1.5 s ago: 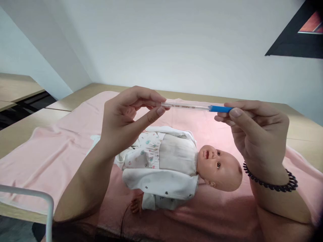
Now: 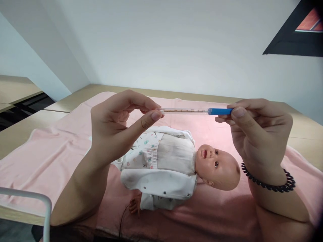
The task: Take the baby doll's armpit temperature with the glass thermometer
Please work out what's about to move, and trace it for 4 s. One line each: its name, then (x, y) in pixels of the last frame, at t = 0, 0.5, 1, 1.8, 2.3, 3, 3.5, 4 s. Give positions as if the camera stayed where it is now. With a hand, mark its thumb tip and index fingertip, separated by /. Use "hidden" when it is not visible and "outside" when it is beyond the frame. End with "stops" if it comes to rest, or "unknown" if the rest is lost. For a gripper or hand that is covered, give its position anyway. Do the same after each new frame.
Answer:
glass thermometer with blue end: (197, 111) (195, 115) (197, 110) (244, 109) (209, 114) (194, 113) (190, 115) (191, 120)
left hand: (162, 117)/(160, 110) (163, 124)/(159, 122) (160, 111)/(160, 114) (124, 89)/(136, 98) (124, 86)/(134, 99) (131, 100)/(131, 97) (133, 99)/(132, 97) (137, 99)/(136, 98)
right hand: (232, 111)/(233, 107) (232, 111)/(226, 118) (228, 109)/(232, 103) (230, 102)/(225, 102) (229, 106)/(227, 104) (217, 109)/(217, 107) (214, 112)/(214, 112) (216, 113)/(215, 112)

